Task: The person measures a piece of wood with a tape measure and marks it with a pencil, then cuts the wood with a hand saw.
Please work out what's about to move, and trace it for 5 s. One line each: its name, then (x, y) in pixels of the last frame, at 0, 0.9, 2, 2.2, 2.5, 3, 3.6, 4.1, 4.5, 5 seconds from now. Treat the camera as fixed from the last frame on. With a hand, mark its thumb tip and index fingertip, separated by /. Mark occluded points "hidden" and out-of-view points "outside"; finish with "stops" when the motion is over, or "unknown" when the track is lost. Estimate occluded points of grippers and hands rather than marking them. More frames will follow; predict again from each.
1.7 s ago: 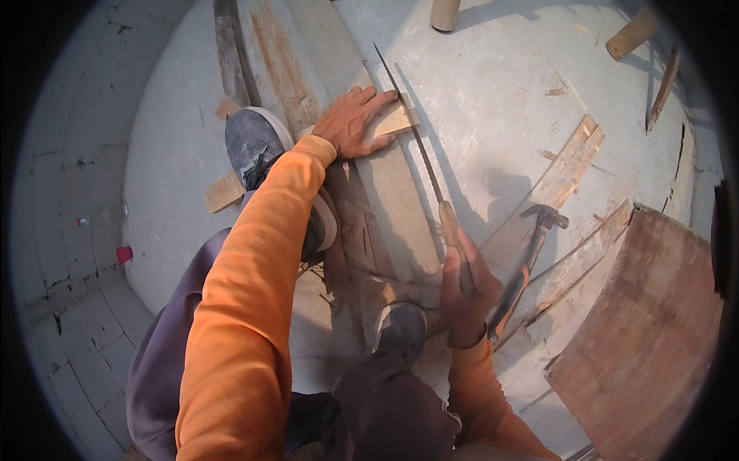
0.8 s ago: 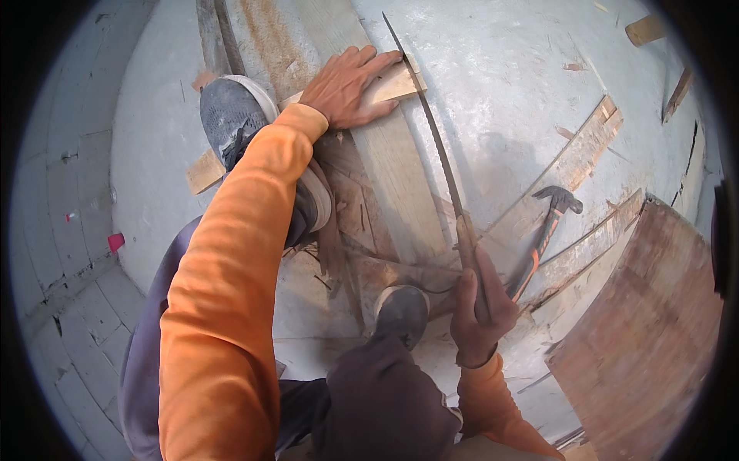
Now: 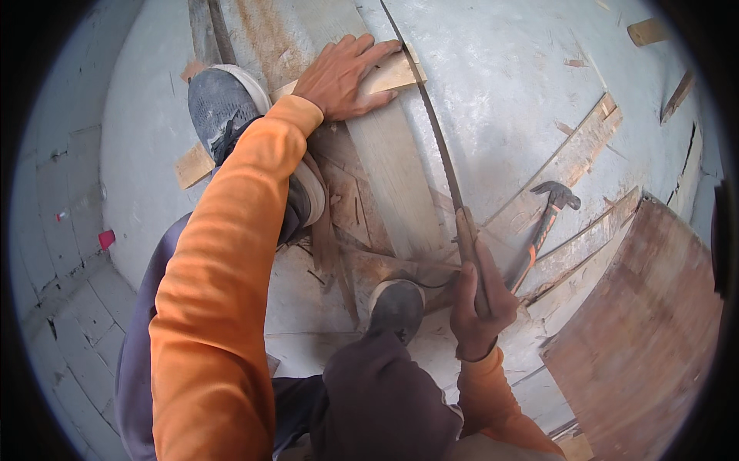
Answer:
hand saw with wooden handle: (447, 164) (440, 128) (442, 145) (432, 94) (445, 147) (434, 102) (422, 80) (440, 144) (428, 99) (437, 136)
left hand: (390, 89)/(395, 45) (395, 95)/(403, 50) (409, 92)/(398, 47) (412, 94)/(401, 50) (410, 94)/(394, 50) (408, 94)/(400, 51) (399, 68)/(382, 44) (381, 46)/(374, 56) stops
right hand: (467, 254)/(479, 231) (461, 215)/(474, 189) (459, 225)/(473, 201) (454, 189)/(467, 161) (459, 229)/(474, 205) (454, 188)/(465, 160) (443, 152)/(456, 126) (459, 237)/(471, 215) (452, 196)/(464, 172) (457, 235)/(469, 211)

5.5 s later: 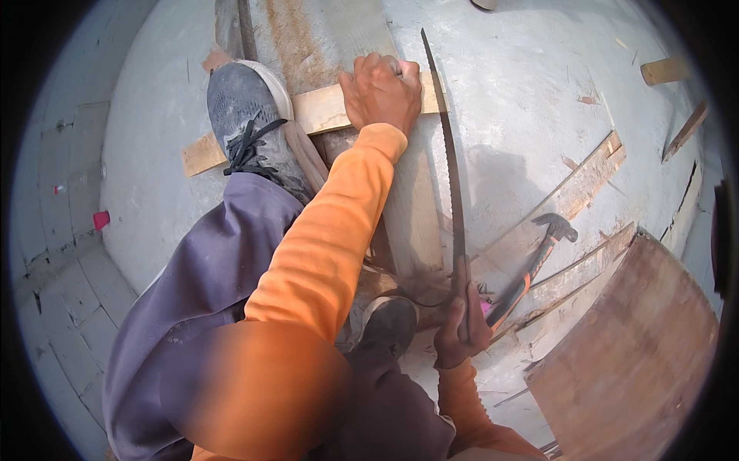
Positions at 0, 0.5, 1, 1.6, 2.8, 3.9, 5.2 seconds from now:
hand saw with wooden handle: (456, 198) (459, 196) (454, 174) (447, 89) (453, 197) (445, 89) (447, 87)
left hand: (403, 65)/(396, 75) (404, 67)/(396, 79) (403, 66)/(397, 79) (409, 66)/(400, 79) (404, 65)/(391, 80) (406, 68)/(397, 80) (373, 73)/(353, 66)
right hand: (458, 276)/(472, 258) (463, 289)/(475, 269) (458, 263)/(471, 244) (460, 175)/(472, 153) (459, 279)/(473, 259) (457, 182)/(470, 158) (424, 174)/(452, 153)

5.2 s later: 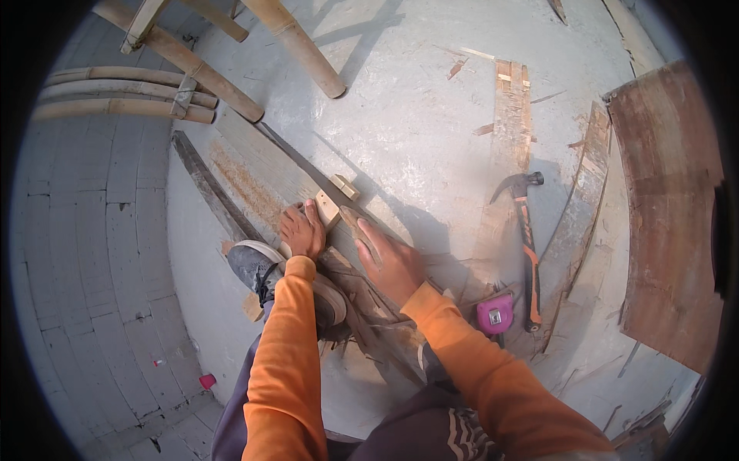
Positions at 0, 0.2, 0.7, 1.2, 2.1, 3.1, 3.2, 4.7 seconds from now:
hand saw with wooden handle: (327, 187) (329, 187) (343, 193) (339, 187) (339, 192) (347, 192) (354, 196) (365, 219)
short pale wooden plank: (293, 242) (292, 243) (302, 263) (304, 260) (302, 261) (299, 260) (301, 260) (304, 265)
left hand: (311, 201)/(302, 202) (314, 202)/(304, 210) (328, 205)/(320, 214) (323, 201)/(307, 209) (312, 201)/(298, 215) (333, 204)/(330, 211) (337, 202)/(331, 210) (365, 220)/(336, 198)
right hand: (360, 244)/(363, 219) (363, 242)/(365, 219) (388, 242)/(388, 221) (388, 246)/(389, 217) (389, 241)/(387, 219) (386, 229)/(384, 209) (397, 240)/(397, 222) (406, 264)/(404, 244)

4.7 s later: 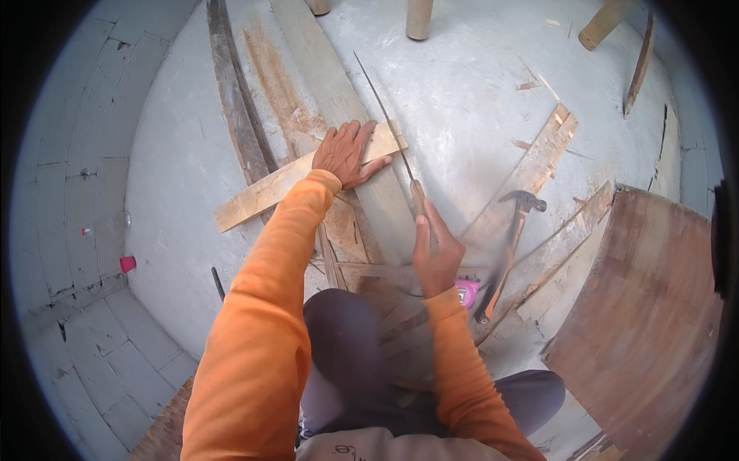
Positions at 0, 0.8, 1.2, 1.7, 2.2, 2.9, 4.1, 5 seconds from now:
hand saw with wooden handle: (404, 158) (403, 151) (401, 165) (397, 140) (402, 152) (424, 199) (425, 201) (409, 142)
right hand: (421, 216)/(427, 198) (430, 225)/(435, 207) (432, 230)/(435, 212) (419, 205)/(425, 185) (423, 222)/(429, 201) (448, 269)/(452, 249) (443, 262)/(448, 244) (436, 201)/(439, 182)

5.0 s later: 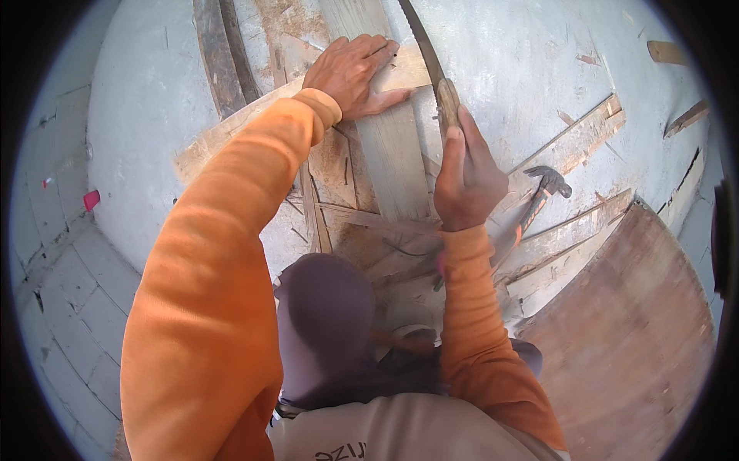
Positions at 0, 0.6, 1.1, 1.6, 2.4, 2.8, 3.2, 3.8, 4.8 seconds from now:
hand saw with wooden handle: (436, 76) (422, 72) (417, 86) (428, 178) (437, 178) (433, 173) (423, 99) (439, 192) (435, 97)
short pale wooden plank: (291, 92) (280, 90) (275, 104) (275, 108) (277, 106) (275, 104) (278, 101) (284, 106) (292, 104)
left hand: (401, 87)/(391, 40) (393, 84)/(376, 37) (393, 101)/(380, 51) (390, 107)/(381, 60) (392, 104)/(381, 57) (388, 106)/(377, 57) (399, 97)/(386, 48) (394, 113)/(386, 63) (402, 112)/(398, 64)
right hand: (457, 162)/(465, 137) (438, 136)/(451, 112) (425, 160)/(441, 138) (434, 268)/(447, 249) (444, 264)/(455, 246) (437, 261)/(452, 243) (439, 164)/(450, 144) (442, 289)/(454, 270) (451, 183)/(463, 159)

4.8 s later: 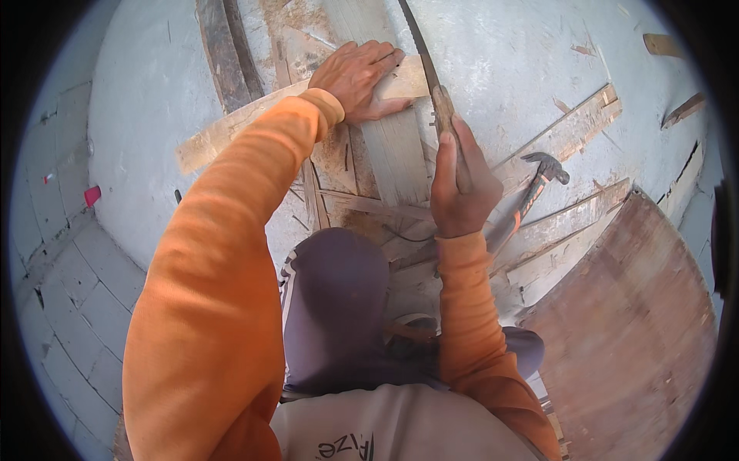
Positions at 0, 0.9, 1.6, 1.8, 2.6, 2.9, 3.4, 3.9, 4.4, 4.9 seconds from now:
hand saw with wooden handle: (434, 84) (431, 125) (436, 78) (440, 170) (440, 159) (433, 123) (440, 160) (435, 142) (443, 93) (435, 107)
right hand: (450, 167)/(462, 144) (450, 223)/(462, 202) (448, 171)/(458, 151) (448, 260)/(459, 243) (448, 252)/(462, 234) (447, 206)/(460, 188) (452, 251)/(459, 233) (448, 227)/(459, 207) (450, 178)/(463, 158) (451, 180)/(462, 161)

